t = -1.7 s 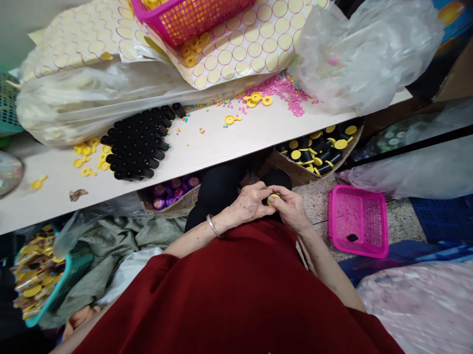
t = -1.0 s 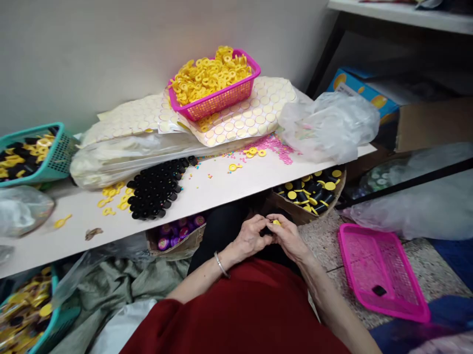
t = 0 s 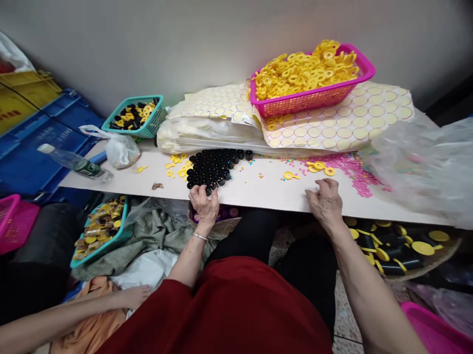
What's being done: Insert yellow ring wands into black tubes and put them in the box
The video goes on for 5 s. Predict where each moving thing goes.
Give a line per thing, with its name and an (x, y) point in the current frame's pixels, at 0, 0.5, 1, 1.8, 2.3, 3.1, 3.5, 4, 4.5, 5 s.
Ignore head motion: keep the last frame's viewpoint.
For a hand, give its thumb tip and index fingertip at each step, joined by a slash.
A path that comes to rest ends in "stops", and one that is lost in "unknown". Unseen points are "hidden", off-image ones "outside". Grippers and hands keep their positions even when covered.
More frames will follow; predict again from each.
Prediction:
black tube: hidden (206, 191) (246, 192) (288, 190) (286, 192) (286, 191) (288, 191) (289, 189) stops
yellow ring wand: (290, 176) (290, 176) (290, 176) (290, 176) (290, 176) (290, 176) (290, 176) (305, 174) (290, 196) (294, 189)
left hand: (216, 189)/(208, 186) (213, 190)/(205, 186) (249, 193)/(244, 186) (291, 195)/(292, 189) (288, 195)/(292, 190) (290, 196)/(291, 192) (291, 195)/(292, 192) (292, 196)/(288, 180) (291, 196)/(290, 198) (284, 188)/(283, 190)
right hand: (309, 189)/(313, 181) (301, 181)/(304, 173) (300, 179)/(298, 179) (295, 185)/(294, 187) (289, 187)/(286, 191) (290, 183)/(294, 185) (295, 178)/(298, 179) (307, 180)/(304, 185) (291, 203)/(289, 199) (290, 192)/(289, 187)

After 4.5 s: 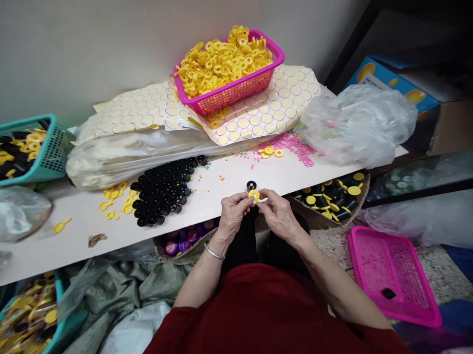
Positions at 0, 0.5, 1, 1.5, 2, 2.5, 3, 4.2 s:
black tube: (251, 186) (251, 186) (250, 188) (252, 188) (251, 191) (269, 209) (353, 267) (352, 285)
yellow ring wand: (254, 196) (256, 186) (252, 184) (252, 186) (251, 187) (271, 206) (350, 263) (351, 281)
left hand: (255, 196)/(255, 198) (246, 190)/(246, 190) (249, 182)/(251, 183) (251, 180)/(254, 182) (252, 180)/(252, 182) (275, 214)/(274, 204) (348, 266)/(357, 260) (352, 290)/(349, 279)
right hand: (257, 202)/(254, 198) (253, 190)/(251, 184) (250, 188)/(246, 185) unknown

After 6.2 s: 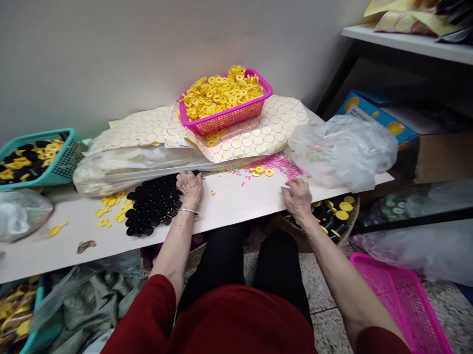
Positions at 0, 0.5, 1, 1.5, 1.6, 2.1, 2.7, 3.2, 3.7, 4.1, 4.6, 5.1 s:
black tube: (197, 173) (200, 174) (210, 181) (244, 198) (245, 197) (246, 198) (246, 198) (246, 198) (248, 200) stops
yellow ring wand: (268, 172) (262, 175) (278, 183) stops
left hand: (200, 174)/(193, 176) (201, 177)/(198, 177) (213, 184)/(209, 179) (248, 202)/(246, 194) (249, 203)/(246, 194) (249, 204)/(247, 196) (250, 204)/(247, 196) (250, 204)/(248, 196) (251, 205)/(251, 198) (252, 204)/(252, 203) (253, 204)/(253, 201) (252, 207)/(252, 198)
right hand: (284, 186)/(283, 184) (262, 177)/(264, 176) (275, 183)/(275, 180) (266, 181)/(264, 182) (263, 187)/(263, 187) (264, 193)/(262, 195) (262, 196)/(261, 198) (267, 193)/(267, 195) (266, 196)/(264, 197) (251, 198)/(249, 201) (250, 199)/(248, 204) (273, 189)/(276, 185)

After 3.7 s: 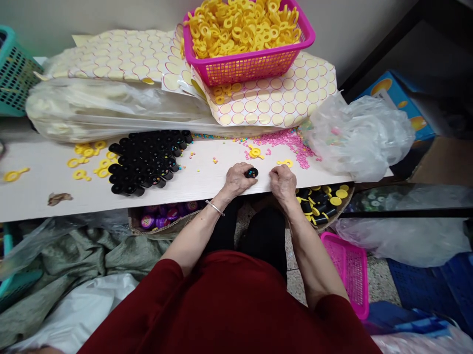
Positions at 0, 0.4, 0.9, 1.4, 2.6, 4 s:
yellow ring wand: (287, 163) (287, 163) (287, 163) (282, 164) (256, 172) (259, 173)
left hand: (254, 179)/(255, 172) (255, 178)/(255, 177) (256, 179)/(257, 175) (255, 181)/(256, 172) (255, 167)/(254, 169) (260, 167)/(256, 170)
right hand: (272, 172)/(268, 173) (258, 172)/(255, 174) (256, 172)/(253, 177) (279, 166)/(282, 163) (253, 176)/(252, 174) (258, 163)/(256, 169)

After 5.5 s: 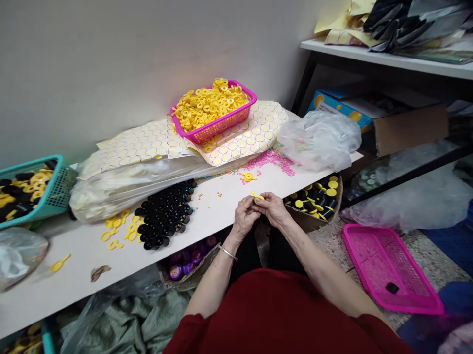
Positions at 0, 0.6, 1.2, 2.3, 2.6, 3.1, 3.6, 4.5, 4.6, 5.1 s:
black tube: (256, 201) (298, 241) (316, 255) (318, 267) (318, 268) (310, 246) hidden hidden hidden hidden
yellow ring wand: (257, 196) (301, 239) (317, 253) (319, 263) (320, 266) (311, 243) (306, 195) hidden hidden hidden
left hand: (260, 211)/(257, 199) (313, 253)/(306, 239) (332, 272)/(328, 252) (323, 278)/(323, 263) (326, 285)/(325, 268) (318, 263)/(315, 241) (235, 198)/(236, 196) (193, 212)/(195, 206) (192, 211)/(195, 206) (198, 205)/(199, 199)
right hand: (254, 199)/(261, 196) (304, 241)/(295, 236) (325, 235)/(308, 243) (317, 271)/(306, 249) (322, 272)/(307, 255) (311, 248)/(298, 237) (300, 195)/(305, 188) (260, 181)/(258, 177) (252, 181)/(250, 175) (282, 173)/(281, 174)

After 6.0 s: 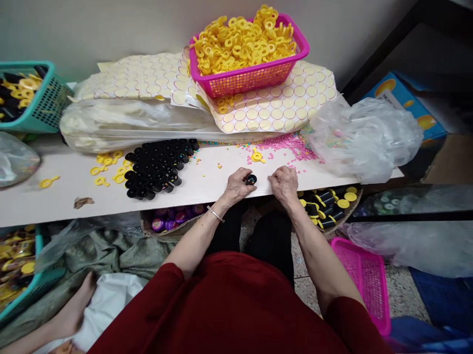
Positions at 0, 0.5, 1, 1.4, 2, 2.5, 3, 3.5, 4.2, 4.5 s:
right hand: (269, 176)/(269, 180) (273, 172)/(272, 177) (268, 177)/(266, 180) (268, 178)/(268, 181) (267, 177)/(264, 179) (254, 179)/(252, 181) (253, 181)/(249, 183) (254, 160)/(259, 155) (270, 160)/(268, 161) (256, 145)/(263, 148)

